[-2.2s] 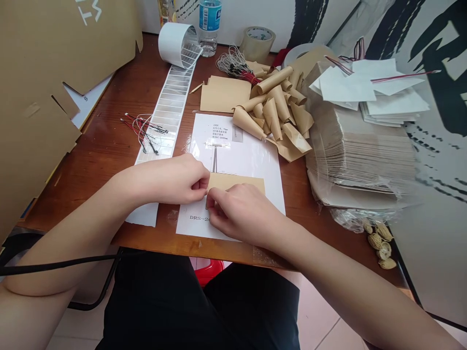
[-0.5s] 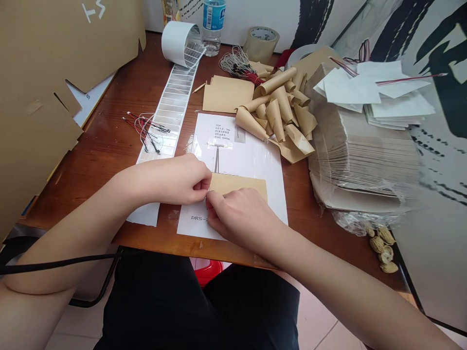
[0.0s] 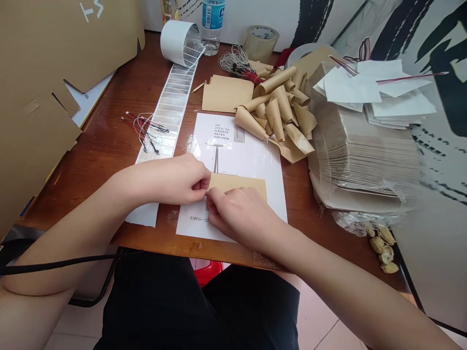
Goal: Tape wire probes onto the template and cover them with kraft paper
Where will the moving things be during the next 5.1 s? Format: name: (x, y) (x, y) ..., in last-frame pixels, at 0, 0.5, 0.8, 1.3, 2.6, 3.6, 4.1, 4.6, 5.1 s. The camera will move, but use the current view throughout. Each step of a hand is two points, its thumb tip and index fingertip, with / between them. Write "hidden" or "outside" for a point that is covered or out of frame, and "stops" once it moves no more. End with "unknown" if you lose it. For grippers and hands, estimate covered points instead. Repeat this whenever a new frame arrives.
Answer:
kraft backing paper sheet: (238, 187) (238, 187) (238, 187) (239, 188) (238, 187) (238, 188) (223, 193) stops
left hand: (199, 194)/(194, 197) (198, 194)/(194, 198) (198, 195)/(194, 198) (198, 194)/(193, 198) (197, 193)/(194, 198) (197, 193)/(192, 197) (200, 204)/(196, 212) stops
right hand: (216, 204)/(217, 205) (215, 208)/(216, 208) (217, 206)/(217, 208) (219, 206)/(219, 215) (216, 208)/(217, 208) (216, 204)/(218, 208) (231, 186)/(230, 185) stops

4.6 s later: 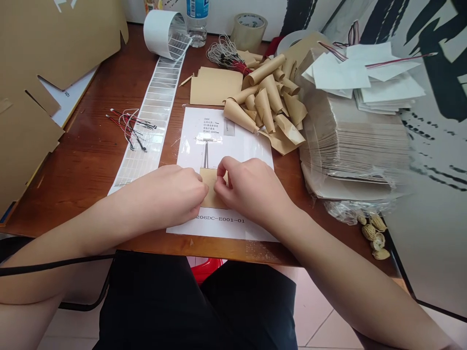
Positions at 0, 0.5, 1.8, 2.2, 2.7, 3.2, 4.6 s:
kraft backing paper sheet: (212, 189) (212, 189) (216, 176) (228, 177) stops
left hand: (192, 198)/(185, 206) (194, 199)/(184, 208) (190, 193)/(184, 199) (188, 196)/(180, 201) (185, 195)/(179, 202) (185, 196)/(177, 200) (192, 200)/(183, 202)
right hand: (222, 179)/(222, 178) (222, 178)/(221, 178) (214, 200)/(212, 204) (206, 205)/(203, 208) (204, 202)/(205, 202) (207, 200)/(209, 201) (208, 201)/(208, 204)

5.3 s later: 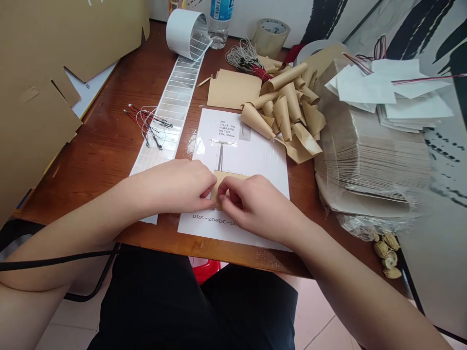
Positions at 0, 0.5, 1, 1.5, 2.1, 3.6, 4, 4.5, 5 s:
kraft backing paper sheet: (230, 181) (242, 181) (229, 185) (238, 190) (236, 193) (241, 191) (273, 200) (305, 212) (310, 153)
left hand: (208, 199)/(194, 202) (208, 200)/(192, 201) (209, 202)/(197, 207) (206, 205)/(207, 197) (217, 177)/(219, 178) (211, 166)/(212, 168) (210, 165)/(210, 167) stops
right hand: (223, 200)/(223, 204) (218, 200)/(220, 208) (241, 192)/(245, 201) (253, 195)/(257, 204) (235, 179)/(244, 195) (245, 181)/(249, 189) (292, 195)/(294, 204) (337, 217)/(341, 227) unknown

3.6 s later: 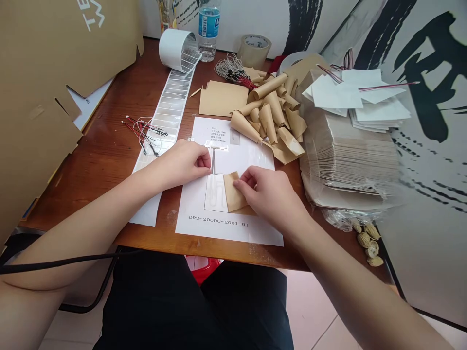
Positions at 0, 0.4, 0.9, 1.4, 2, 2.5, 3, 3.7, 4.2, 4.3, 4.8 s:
kraft backing paper sheet: (235, 193) (263, 200) (293, 210) (291, 150) (289, 78) stops
bunch of wire probes: (144, 133) (144, 133) (144, 133) (144, 133) (144, 133) (144, 134) (135, 115) (194, 148) (207, 151) (205, 150) (195, 136)
single red-black wire probe: hidden hidden hidden hidden hidden hidden hidden (210, 142) (216, 137) (214, 138) (220, 140)
left hand: (206, 171)/(207, 173) (205, 169)/(205, 172) (202, 170)/(203, 172) (203, 171)/(203, 172) (196, 152)/(203, 158) (139, 127)/(144, 122) (126, 88)/(126, 80) (195, 117)/(198, 103) (213, 170)/(220, 155) (209, 166)/(213, 163) (193, 133)/(181, 145)
right hand: (238, 183)/(242, 191) (280, 194)/(283, 203) (321, 213)/(326, 222) unknown

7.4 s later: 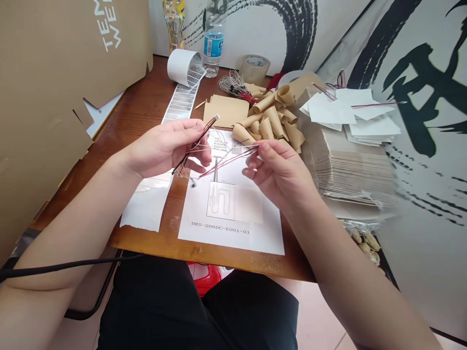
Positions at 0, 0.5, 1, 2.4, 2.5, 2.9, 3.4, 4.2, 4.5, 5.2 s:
bunch of wire probes: (196, 146) (193, 149) (168, 124) (205, 157) (209, 157) (195, 128) (132, 59) (192, 150) (191, 135) (181, 145)
single red-black wire probe: (230, 159) (255, 138) (267, 131) (265, 164) (275, 168) (317, 150) (271, 150) (279, 192) (297, 178) (259, 159)
left hand: (214, 129)/(202, 144) (205, 146)/(186, 154) (169, 123)/(159, 131) (184, 138)/(192, 128) (199, 155)/(204, 145) (186, 130)/(186, 136) (143, 68)/(141, 76) (196, 154)/(200, 157) (188, 146)/(192, 145) (183, 135)/(186, 145)
right hand: (256, 143)/(253, 148) (289, 124)/(283, 132) (299, 122)/(299, 130) (282, 126)/(278, 136) (285, 124)/(282, 135) (324, 108)/(325, 120) (295, 122)/(294, 129) (222, 147)/(229, 139) (235, 113)/(244, 128) (211, 133)/(219, 139)

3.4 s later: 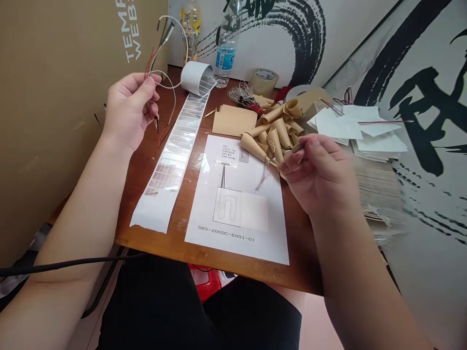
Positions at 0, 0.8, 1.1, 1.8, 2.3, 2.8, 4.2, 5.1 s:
bunch of wire probes: (158, 73) (205, 156) (206, 142) (194, 151) (185, 147) (176, 154) (177, 164) (162, 156)
single red-black wire probe: (281, 160) (288, 201) (307, 189) (269, 168) (240, 178) (250, 137) (233, 166) (210, 110)
left hand: (166, 81)/(163, 87) (208, 161)/(212, 163) (201, 153)/(204, 152) (197, 142)/(199, 151) (192, 124)/(183, 140) (178, 116)/(158, 126) (186, 124)/(167, 136) (173, 142)/(162, 150)
right hand: (306, 136)/(304, 142) (235, 156)/(240, 148) (249, 125)/(257, 139) (223, 141)/(231, 148) (199, 139)/(204, 147) (224, 122)/(227, 114) (190, 155)/(193, 154) (218, 97)/(227, 98)

